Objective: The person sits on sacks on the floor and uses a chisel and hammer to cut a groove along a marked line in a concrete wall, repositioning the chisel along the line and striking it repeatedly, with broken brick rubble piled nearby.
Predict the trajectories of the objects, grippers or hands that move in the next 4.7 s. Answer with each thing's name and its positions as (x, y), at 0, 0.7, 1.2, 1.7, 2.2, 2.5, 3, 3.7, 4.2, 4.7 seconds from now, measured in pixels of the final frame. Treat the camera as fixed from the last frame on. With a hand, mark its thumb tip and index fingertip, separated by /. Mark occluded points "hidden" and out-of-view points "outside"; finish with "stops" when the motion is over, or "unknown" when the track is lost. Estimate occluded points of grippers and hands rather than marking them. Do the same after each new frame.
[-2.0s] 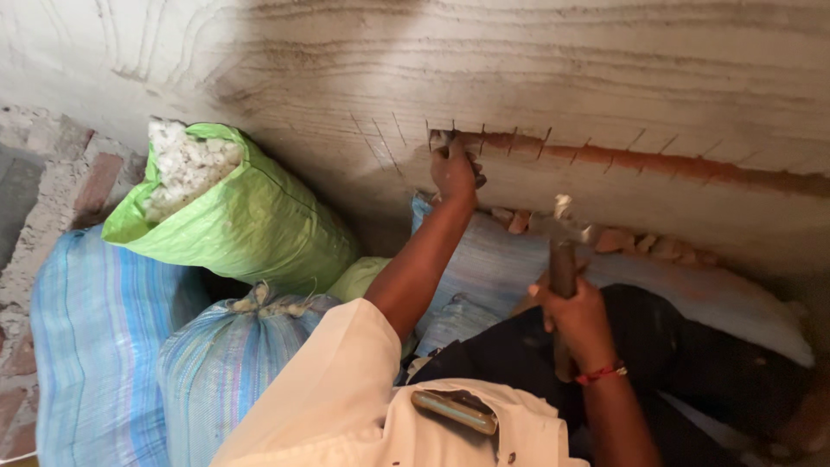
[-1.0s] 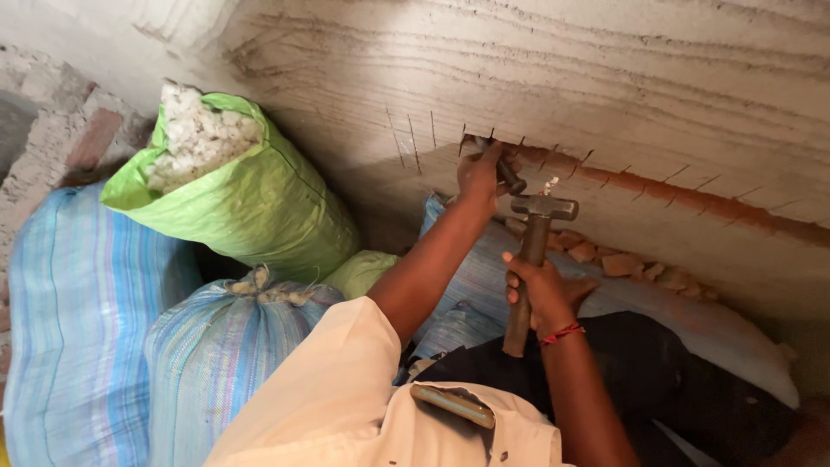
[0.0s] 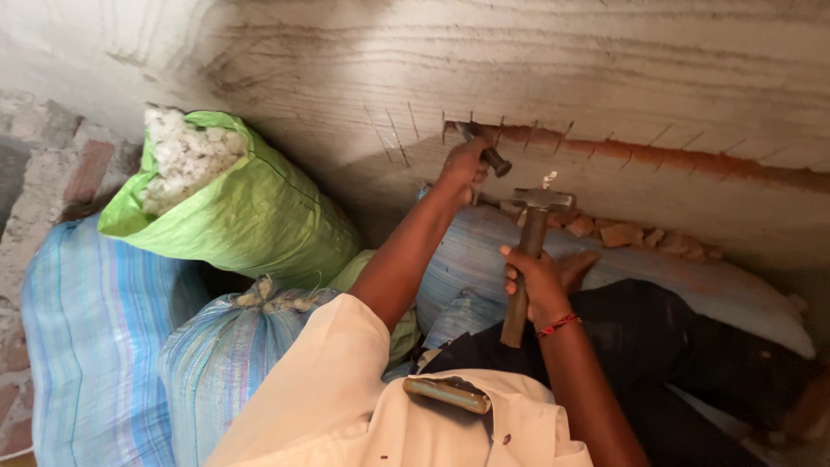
hammer with wooden handle: (532, 240) (521, 210) (527, 223) (562, 247) (577, 252) (503, 222) (505, 221) (666, 271) (658, 290) (668, 280)
left hand: (488, 135)/(487, 148) (497, 145)/(501, 137) (496, 129)/(496, 146) (495, 128)/(496, 144) (495, 129)/(494, 148) (494, 131)/(493, 150) (501, 124)/(503, 140) (499, 123)/(502, 132) (496, 122)/(500, 138) (490, 125)/(491, 142)
right hand: (504, 251)/(513, 257) (502, 208)/(501, 217) (503, 220)/(506, 222) (548, 234)/(555, 226) (558, 239)/(547, 234) (487, 221)/(486, 229) (484, 222)/(485, 226) (656, 247)/(643, 265) (684, 259)/(665, 243) (655, 253)/(648, 265)

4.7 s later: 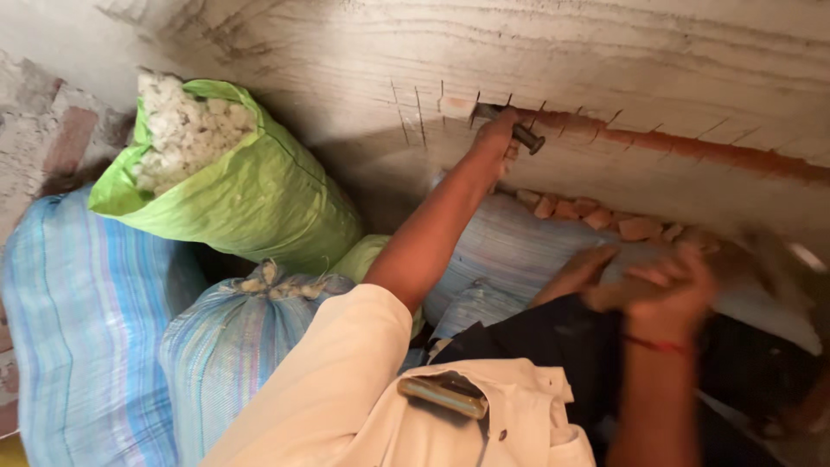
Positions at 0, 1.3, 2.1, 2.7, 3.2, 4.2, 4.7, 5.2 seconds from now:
hammer with wooden handle: (700, 278) (732, 364) (722, 368) (706, 349) (541, 198) (676, 321) (700, 341) (706, 348)
steel chisel: (514, 128) (507, 119) (499, 139) (507, 123) (505, 126) (506, 125) (500, 127) (493, 130)
left hand: (521, 108)/(520, 126) (512, 88)/(512, 113) (507, 122)/(509, 143) (505, 102)/(511, 124) (505, 105)/(514, 124) (516, 108)/(516, 121) (509, 104)/(509, 114) (500, 113)/(497, 122)
right hand: (688, 249)/(679, 261) (729, 338)/(718, 348) (713, 341)/(706, 349) (701, 326)/(692, 338) (522, 199)/(517, 202) (672, 300)/(668, 314) (695, 319)/(688, 331) (702, 325)/(692, 343)

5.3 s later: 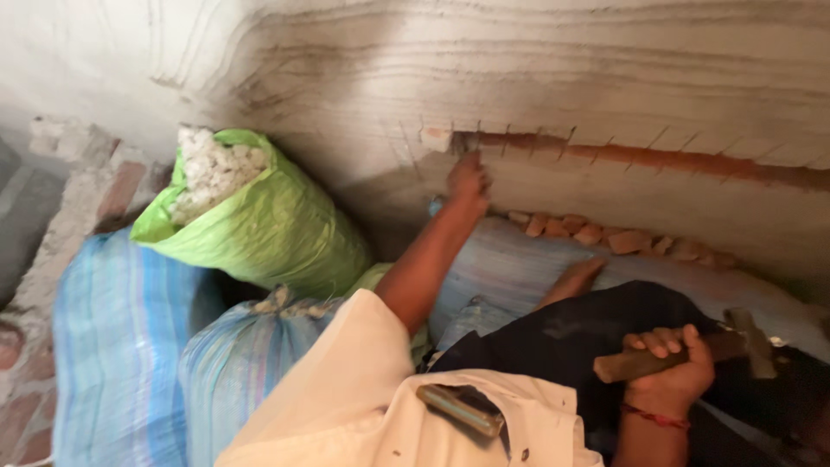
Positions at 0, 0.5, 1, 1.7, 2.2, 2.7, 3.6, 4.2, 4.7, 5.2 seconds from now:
hammer with wooden handle: (698, 353) (707, 357) (716, 361) (717, 367) (719, 369) (717, 372) (709, 376) stops
steel chisel: (469, 158) (415, 173) (444, 167) (435, 149) (472, 179) (419, 180) (407, 176) (437, 172) (438, 149) (468, 176)
small chunk of plaster: (436, 139) (436, 139) (461, 140) (463, 142) (454, 149) (454, 149) (454, 149) (472, 146) (469, 140) (465, 141)
left hand: (477, 149)/(477, 160) (421, 174)/(427, 189) (446, 167)/(447, 187) (447, 155)/(436, 158) (480, 189)/(461, 193) (433, 184)/(428, 190) (417, 186)/(402, 198) (442, 184)/(435, 198) (449, 158)/(436, 154) (476, 183)/(460, 191)
right hand: (694, 330)/(688, 346) (699, 338)/(692, 358) (710, 341)/(702, 359) (710, 343)/(703, 358) (708, 344)/(700, 363) (715, 349)/(707, 364) (712, 354)/(702, 374) stops

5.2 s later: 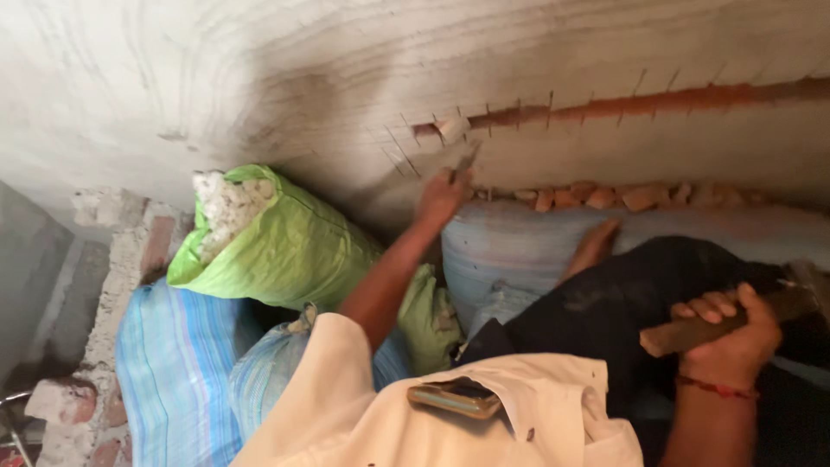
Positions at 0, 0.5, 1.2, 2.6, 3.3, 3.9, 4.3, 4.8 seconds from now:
hammer with wooden handle: (752, 315) (754, 315) (741, 321) (731, 320) (664, 274) (500, 201) (503, 197) (498, 205)
steel chisel: (463, 163) (440, 154) (417, 137) (428, 154) (450, 147) stops
small chunk of plaster: (453, 130) (420, 133) (420, 132) hidden hidden hidden hidden hidden
left hand: (472, 168)/(459, 179) (448, 157)/(452, 169) (441, 143)/(396, 136) (426, 141)/(435, 145) (443, 130)/(451, 132) (443, 126)/(457, 127) (449, 124)/(459, 132) (452, 129)/(457, 137)
right hand: (746, 292)/(740, 311) (745, 291)/(739, 311) (744, 298)/(741, 311) (738, 294)/(734, 313) (643, 267)/(646, 281) (479, 205)/(489, 215) (480, 201)/(489, 211) (476, 208)/(488, 221)

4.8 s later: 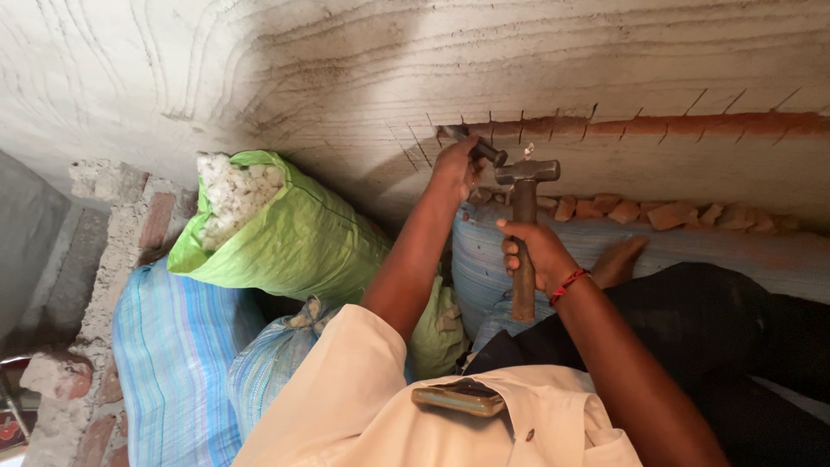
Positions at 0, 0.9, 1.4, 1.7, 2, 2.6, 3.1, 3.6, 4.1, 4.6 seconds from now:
hammer with wooden handle: (524, 218) (525, 227) (541, 233) (550, 239) (559, 242) (596, 249) (649, 237) (622, 242) (606, 253) (515, 224)
right hand: (500, 220)/(511, 233) (503, 233)/(512, 242) (519, 235)/(526, 246) (527, 240)/(535, 252) (540, 238)/(543, 252) (583, 216)/(582, 225) (635, 219)/(630, 227) (598, 231)/(598, 237) (585, 240)/(586, 248) (505, 218)/(504, 221)

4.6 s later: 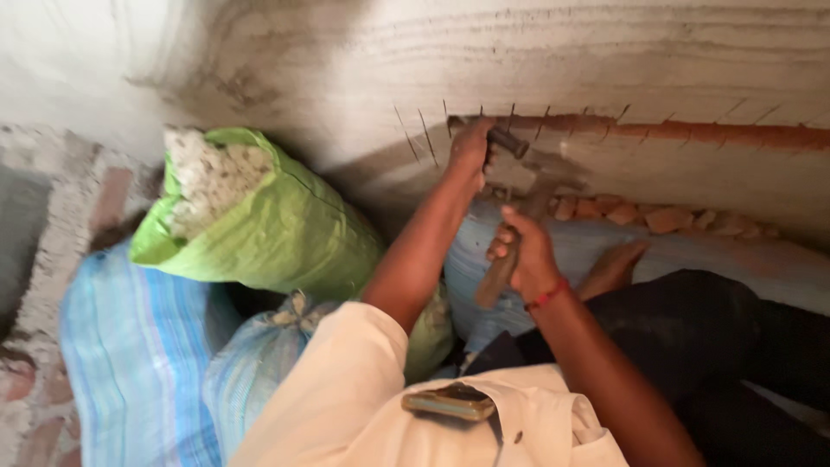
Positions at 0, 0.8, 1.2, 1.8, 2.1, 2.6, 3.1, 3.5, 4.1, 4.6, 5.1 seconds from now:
hammer with wooden handle: (524, 223) (653, 255) (594, 225) (684, 248) (513, 219) (656, 276) (678, 295) (527, 210) (669, 290) (713, 315) (697, 310)
steel chisel: (495, 135) (496, 136) (497, 135) (494, 137) (482, 135) (483, 132) (479, 130) (478, 125) (447, 210) (465, 212) (446, 153)
left hand: (490, 116)/(494, 131) (494, 118)/(497, 135) (491, 116)/(497, 134) (491, 114)/(494, 132) (481, 107)/(483, 131) (481, 106)/(484, 122) (478, 100)/(482, 122) (471, 97)/(480, 114) (447, 194)/(449, 208) (471, 198)/(467, 213) (455, 144)/(457, 158)
right hand: (514, 216)/(512, 219) (657, 229)/(643, 235) (583, 212)/(581, 211) (673, 223)/(658, 231) (491, 217)/(499, 228) (638, 261)/(632, 262) (666, 274)/(660, 285) (516, 199)/(516, 202) (661, 268)/(658, 275) (701, 295)/(698, 317) (684, 296)/(678, 310)

